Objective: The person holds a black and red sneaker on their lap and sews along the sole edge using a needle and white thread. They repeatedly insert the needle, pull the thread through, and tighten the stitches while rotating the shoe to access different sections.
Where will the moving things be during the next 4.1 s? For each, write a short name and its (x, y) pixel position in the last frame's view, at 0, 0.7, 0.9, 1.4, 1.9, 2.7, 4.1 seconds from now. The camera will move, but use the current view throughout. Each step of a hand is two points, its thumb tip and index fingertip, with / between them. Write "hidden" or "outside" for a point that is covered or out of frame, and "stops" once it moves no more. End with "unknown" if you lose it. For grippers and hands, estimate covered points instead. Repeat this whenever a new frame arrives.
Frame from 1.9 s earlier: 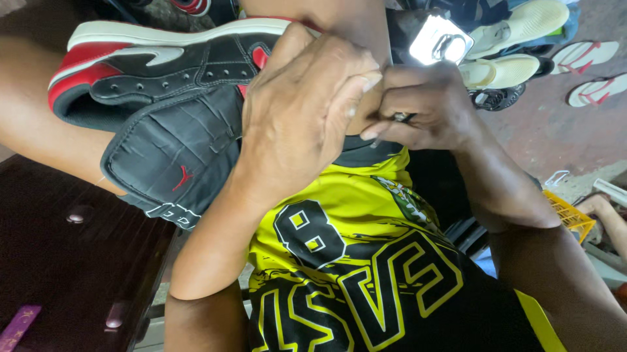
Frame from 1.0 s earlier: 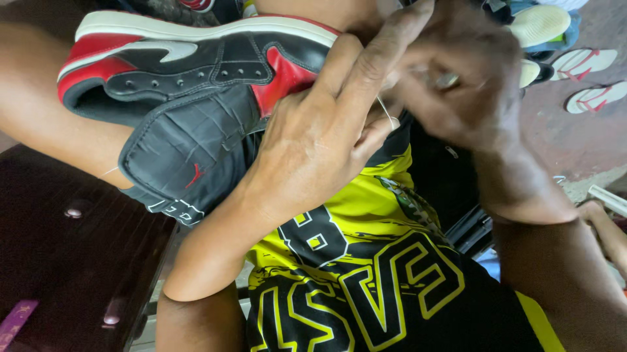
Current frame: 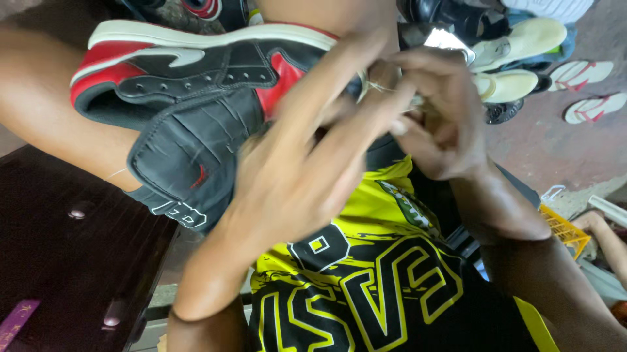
black and red sneaker: (211, 84) (224, 86) (225, 84) (247, 75) (222, 85) (220, 90) (220, 93)
sewing awl with brass-colored handle: (416, 102) (398, 93) (399, 89) (401, 82) (394, 99) (433, 101) (419, 52)
white thread: (377, 86) (146, 157) (139, 154) (110, 144) (96, 153) (381, 98) (364, 57)
left hand: (344, 145)/(339, 96) (58, 183)/(65, 218) unknown
right hand: (401, 115)/(411, 57) (343, 110)/(377, 54) (346, 108)/(383, 51) (346, 107)/(389, 50) (357, 135)/(382, 48) (417, 106)/(416, 110) outside/(406, 21)

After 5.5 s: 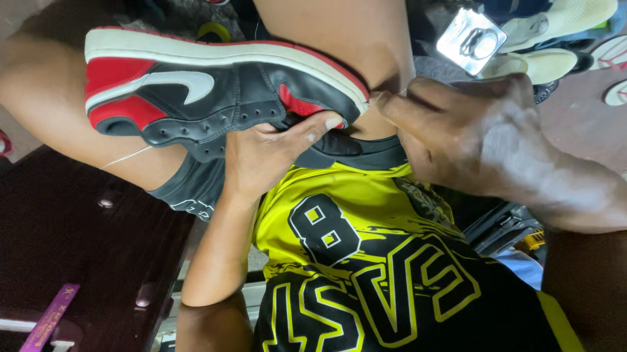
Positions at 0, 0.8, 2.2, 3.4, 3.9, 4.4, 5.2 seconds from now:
black and red sneaker: (227, 94) (247, 96) (235, 91) (247, 92) (243, 115) (234, 108) (246, 103)
sewing awl with brass-colored handle: (378, 96) (421, 85) (413, 93) (422, 74) (438, 94) (456, 116) (488, 67)
white thread: (127, 156) (154, 157) (152, 158) (152, 165) (415, 80) (419, 100) (161, 161)
left hand: (321, 126)/(323, 110) (66, 176)/(62, 185) (278, 129)/(281, 99) (270, 91)/(273, 67) (136, 186)/(161, 171) (408, 113)/(410, 103) (420, 134)/(403, 56)
right hand: (399, 124)/(386, 100) (405, 85)/(413, 84) (388, 92)/(401, 84) (426, 89)/(506, 55) (461, 92)/(535, 94) (424, 139)/(463, 103) (459, 76)/(472, 56)

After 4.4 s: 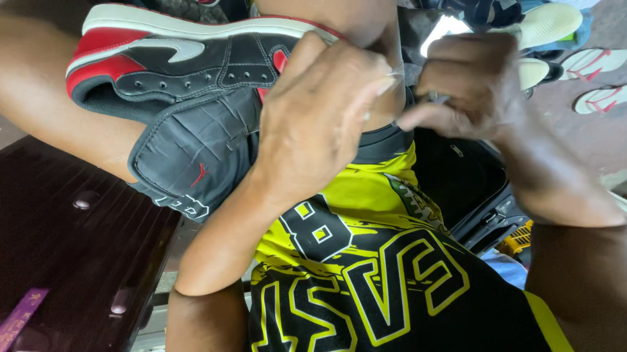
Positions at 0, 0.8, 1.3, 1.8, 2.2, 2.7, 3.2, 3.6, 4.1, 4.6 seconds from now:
black and red sneaker: (211, 80) (224, 82) (202, 88) (197, 77) (177, 91) (172, 103) (137, 127) (219, 80) (225, 76) (186, 60)
sewing awl with brass-colored handle: (433, 98) (461, 50) (456, 63) (450, 76) (399, 84) (401, 70) (396, 69) (414, 92) (418, 95) (377, 97)
white thread: (396, 76) (119, 153) (380, 91) (388, 75) (172, 170) (134, 114) (97, 139) (95, 143) (95, 137) (98, 129)
left hand: (384, 85)/(385, 71) (399, 113)/(376, 20) (393, 119)/(365, 15) (294, 152)/(226, 128) (166, 174)/(151, 199) outside (182, 126)/(160, 114) (201, 99)/(155, 134) (215, 109)/(196, 99) (228, 103)/(208, 104)
right hand: (403, 120)/(439, 86) (434, 59)/(445, 40) (578, 27)/(567, 28) (461, 83)/(458, 37) (350, 116)/(379, 53) (349, 94)/(388, 44) (345, 95)/(382, 41) (373, 128)/(394, 32) (382, 104)/(396, 87) (339, 81)/(363, 99)

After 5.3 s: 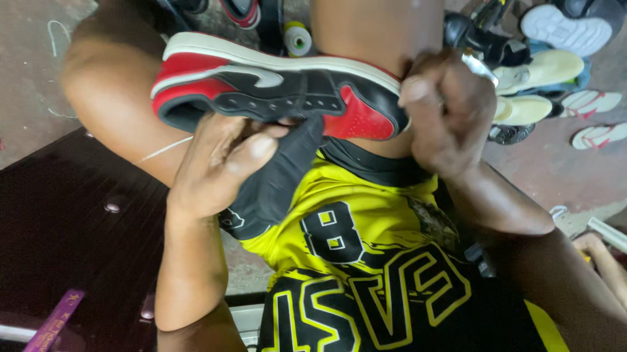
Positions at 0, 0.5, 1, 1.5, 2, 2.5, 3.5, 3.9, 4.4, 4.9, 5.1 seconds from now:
black and red sneaker: (279, 96) (303, 110) (297, 110) (294, 111) (280, 103) (290, 118) (282, 122) (285, 104) (269, 104) (273, 104) (272, 108)
sewing awl with brass-colored handle: hidden hidden (425, 133) (424, 126) (443, 122) (462, 110) (465, 120) (440, 112) (412, 114) stops
white thread: (167, 149) (196, 153) (182, 151) (182, 151) (182, 151) (208, 164) (179, 183) (201, 164) (179, 181) (183, 177) (181, 183)
left hand: (284, 132)/(274, 123) (352, 150)/(348, 129) (348, 152)/(343, 138) (368, 148)/(363, 134) (355, 152)/(346, 139) (162, 181)/(140, 173) (272, 128)/(274, 128) (314, 123)/(314, 112) (297, 135)/(304, 111) (298, 131)/(307, 106) (303, 128)/(311, 101)
right hand: (419, 79)/(417, 98) (486, 105)/(466, 101) (442, 144)/(428, 125) (456, 148)/(434, 133) (418, 111)/(431, 118) (434, 119)/(439, 89) (371, 215)/(378, 164) (452, 110)/(455, 101) (410, 120)/(433, 114) (412, 121)/(434, 119) (404, 118)/(424, 116)

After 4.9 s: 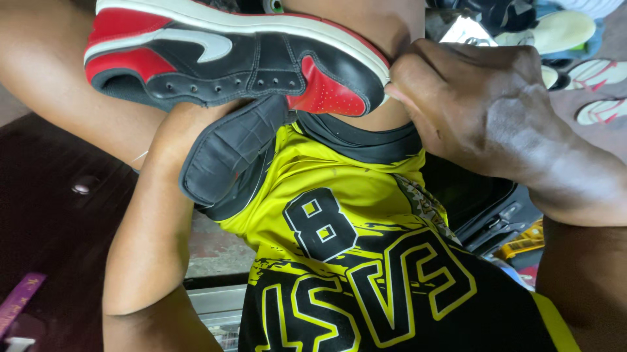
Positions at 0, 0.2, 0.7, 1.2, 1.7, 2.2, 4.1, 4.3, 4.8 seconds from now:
black and red sneaker: (237, 72) (236, 77) (243, 68) (246, 65) (234, 61) (227, 65) (223, 62) (223, 65) (233, 64)
sewing awl with brass-colored handle: (387, 83) (386, 84) (419, 67) (415, 58) (411, 49) hidden hidden (441, 93) (447, 90)
white thread: (141, 155) (140, 162) (142, 155) (238, 122) (329, 91) (415, 61) (414, 96) (416, 98) (407, 91)
left hand: (271, 104)/(281, 76) (276, 100)/(285, 70) (278, 96)/(285, 62) (264, 103)/(270, 65) (268, 101)/(274, 63) (175, 91)/(178, 80) (416, 130)/(412, 10) (416, 126)/(419, 2) (171, 165)/(159, 175)
right hand: (391, 89)/(415, 86) (381, 86)/(402, 82) (416, 83)/(466, 77) (432, 75)/(514, 59) (411, 64)/(460, 56) (494, 34)/(502, 41) unknown

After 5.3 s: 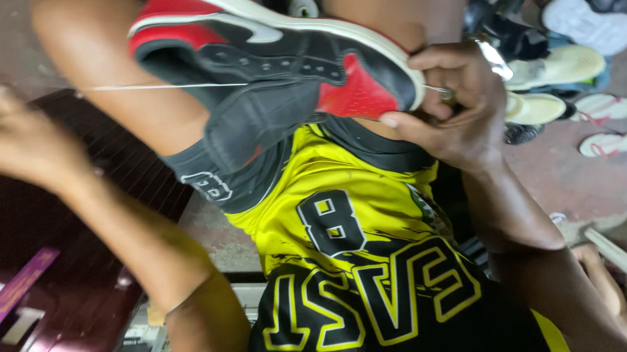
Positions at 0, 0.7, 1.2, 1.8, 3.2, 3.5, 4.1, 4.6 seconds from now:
black and red sneaker: (279, 74) (279, 69) (276, 66) (267, 63) (263, 80) (262, 79) (257, 78) (289, 85)
sewing awl with brass-colored handle: (444, 94) (447, 104) (439, 107) hidden (404, 117) (405, 118) (442, 126) (467, 91)
white thread: (167, 87) (151, 97) (161, 96) (165, 89) (165, 111) (165, 111) (165, 111) (194, 115)
left hand: (45, 97)/(42, 103) (298, 97)/(279, 88) (290, 98)/(281, 82) (303, 98)/(295, 85) (341, 142)/(340, 121) (346, 141)/(345, 123) (356, 140)/(358, 122) (133, 132)/(120, 130)
right hand: (384, 116)/(418, 68) (392, 132)/(425, 49) (410, 126)/(430, 95) (381, 88)/(403, 112) (428, 129)/(415, 106) (449, 140)/(424, 115) (423, 100)/(433, 110) (437, 95)/(447, 95)

